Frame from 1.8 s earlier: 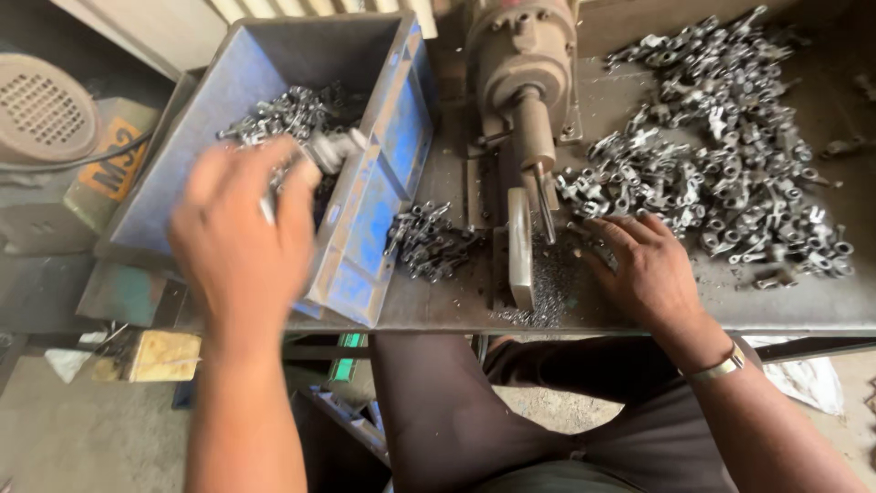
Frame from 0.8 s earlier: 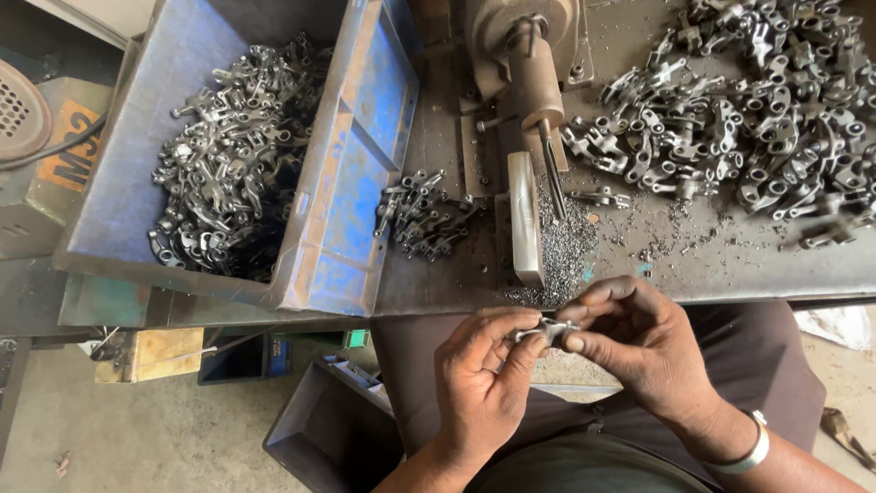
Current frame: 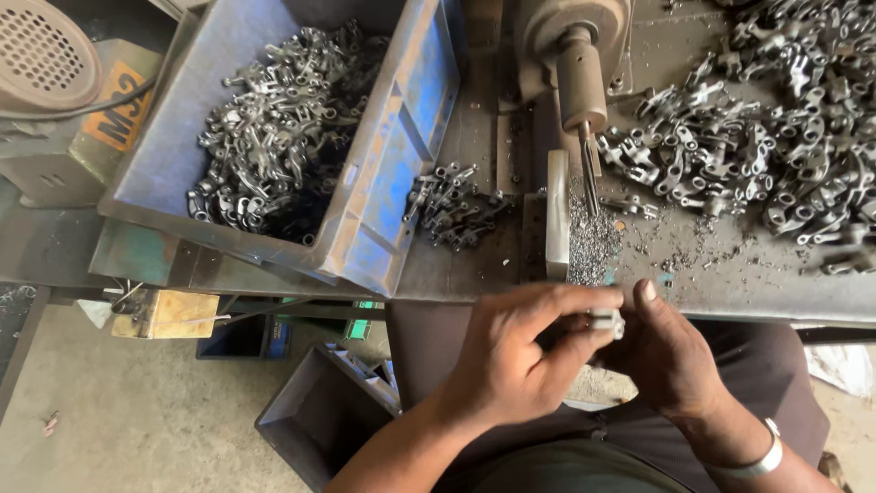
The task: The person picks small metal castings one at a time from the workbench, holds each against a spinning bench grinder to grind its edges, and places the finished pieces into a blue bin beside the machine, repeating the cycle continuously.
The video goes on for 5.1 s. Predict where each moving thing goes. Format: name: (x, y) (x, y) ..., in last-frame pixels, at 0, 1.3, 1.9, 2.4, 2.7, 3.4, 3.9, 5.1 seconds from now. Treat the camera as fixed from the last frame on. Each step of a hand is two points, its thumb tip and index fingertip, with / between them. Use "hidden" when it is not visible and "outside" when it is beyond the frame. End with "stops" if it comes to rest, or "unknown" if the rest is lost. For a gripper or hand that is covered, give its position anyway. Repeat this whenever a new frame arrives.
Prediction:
small metal rocker casting: (600, 323) (582, 253) (489, 312) hidden hidden hidden hidden hidden
small metal rocker casting: hidden hidden hidden (595, 228) (590, 221) (589, 195) (492, 268) hidden
small metal rocker casting: hidden hidden hidden hidden hidden hidden (725, 208) (596, 195)
left hand: (604, 330)/(603, 299) (583, 256)/(569, 238) (527, 309)/(528, 311) (595, 241)/(572, 215) (585, 225)/(566, 205) (590, 196)/(578, 179) (495, 240)/(495, 242) (585, 192)/(574, 171)
right hand: (641, 292)/(600, 298) (622, 218)/(593, 255) (696, 246)/(701, 221) (633, 239)/(649, 200) (638, 204)/(599, 232) (625, 163)/(595, 205) (707, 208)/(719, 186) (635, 165)/(598, 203)

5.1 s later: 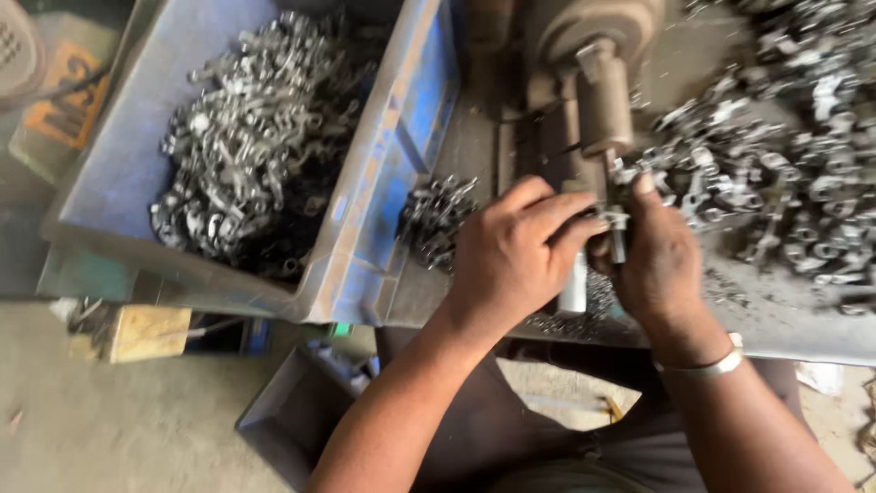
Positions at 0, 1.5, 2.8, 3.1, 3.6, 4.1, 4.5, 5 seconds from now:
small metal rocker casting: hidden (620, 267) (595, 238) (572, 326) hidden hidden hidden hidden
small metal rocker casting: hidden hidden hidden hidden (693, 256) (605, 263) (603, 270) (601, 226)
left hand: (600, 222)/(588, 197) (618, 303)/(598, 261) (600, 248)/(591, 226) (554, 325)/(542, 305) (334, 151)/(303, 123) (607, 284)/(596, 248) (603, 276)/(585, 254) (598, 239)/(580, 209)
right hand: (649, 186)/(606, 223) (642, 283)/(640, 237) (624, 206)/(591, 247) (696, 255)/(717, 235) (690, 277)/(724, 216) (638, 250)/(637, 200) (652, 230)/(616, 278) (641, 182)/(615, 236)

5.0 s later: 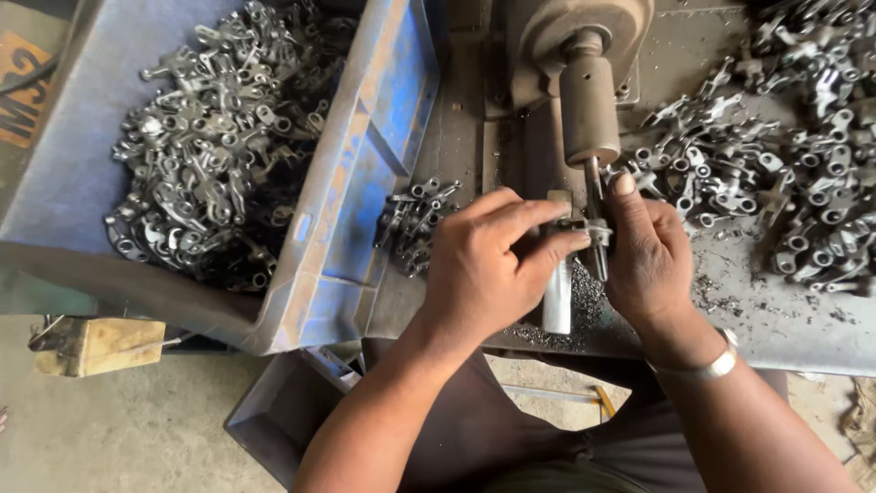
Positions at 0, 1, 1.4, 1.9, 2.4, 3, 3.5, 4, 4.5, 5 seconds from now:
small metal rocker casting: (589, 231) (493, 350) hidden hidden hidden hidden hidden hidden hidden hidden
small metal rocker casting: hidden (729, 255) (608, 282) (611, 286) (540, 228) (546, 446) (531, 415) hidden hidden hidden
small metal rocker casting: hidden hidden hidden hidden hidden hidden outside (710, 332) (621, 384) (577, 283)
left hand: (585, 248)/(566, 215) (540, 332)/(535, 318) (585, 304)/(580, 268) (585, 293)/(578, 257) (519, 236)/(522, 205) (543, 472)/(555, 432) (530, 426)/(521, 406) (652, 409)/(655, 359) (616, 406)/(596, 386) (566, 330)/(550, 286)
right hand: (631, 182)/(603, 239) (728, 267)/(752, 233) (622, 293)/(644, 236) (617, 288)/(634, 242) (587, 187)/(555, 249) (594, 490)/(633, 460) outside (756, 342)/(772, 289) (637, 399)/(677, 346) (610, 286)/(628, 251)

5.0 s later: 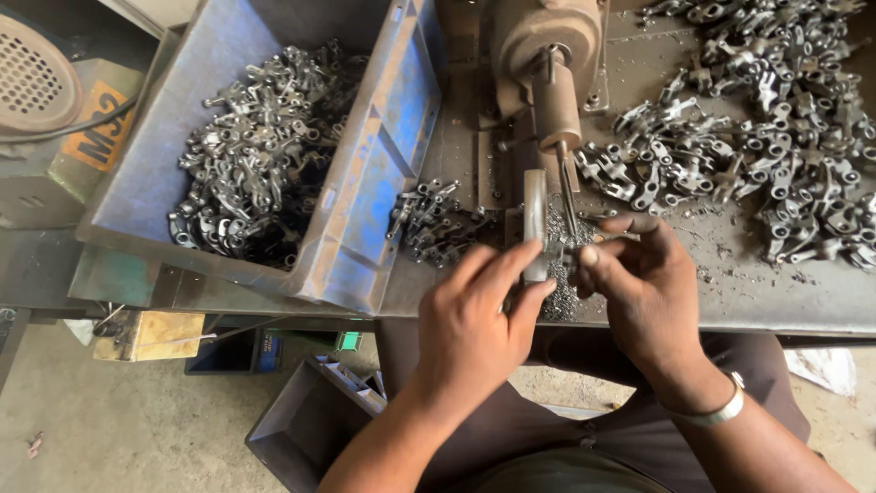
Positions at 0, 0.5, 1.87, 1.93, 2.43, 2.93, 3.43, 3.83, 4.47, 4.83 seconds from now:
small metal rocker casting: (561, 253) (566, 254) (475, 348) (429, 346) (482, 349) hidden hidden hidden hidden hidden
small metal rocker casting: hidden hidden hidden hidden (822, 186) (565, 269) (568, 252) (562, 228) (541, 323) (278, 110)
left hand: (550, 286)/(534, 248) (562, 258)/(546, 231) (489, 346)/(478, 329) (426, 337)/(437, 317) (495, 361)/(495, 358) (547, 292)/(555, 249) (564, 252)/(544, 231) (558, 226)/(545, 202) (539, 328)/(530, 303) (288, 151)/(252, 122)
right hand: (592, 259)/(608, 231) (606, 236)/(573, 266) (747, 279)/(719, 262) (816, 261)/(841, 233) (781, 191)/(820, 161) (567, 299)/(572, 176) (605, 222)/(577, 268) (598, 188)/(567, 235) (696, 258)/(713, 261) (768, 260)/(808, 234)

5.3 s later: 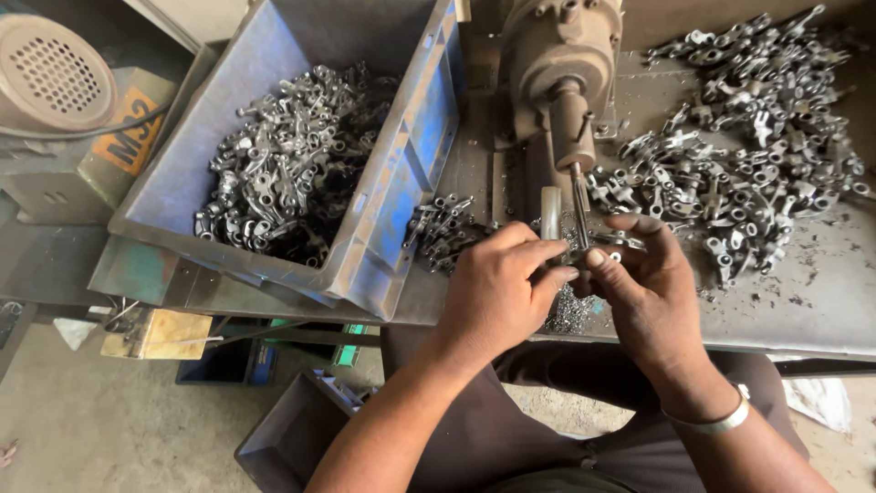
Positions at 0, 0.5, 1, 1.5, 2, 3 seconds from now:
small metal rocker casting: (589, 256) (579, 234) (584, 297) (540, 337) hidden hidden
small metal rocker casting: hidden hidden hidden (661, 295) (599, 312) (590, 253)
left hand: (574, 269)/(566, 244) (572, 235)/(560, 215) (567, 300)/(559, 281) (576, 327)/(575, 309) (599, 309)/(591, 295) (572, 256)/(561, 240)
right hand: (596, 255)/(610, 225) (611, 208)/(586, 245) (634, 273)/(608, 286) (683, 296)/(687, 261) (620, 345)/(621, 290) (605, 264)/(613, 228)

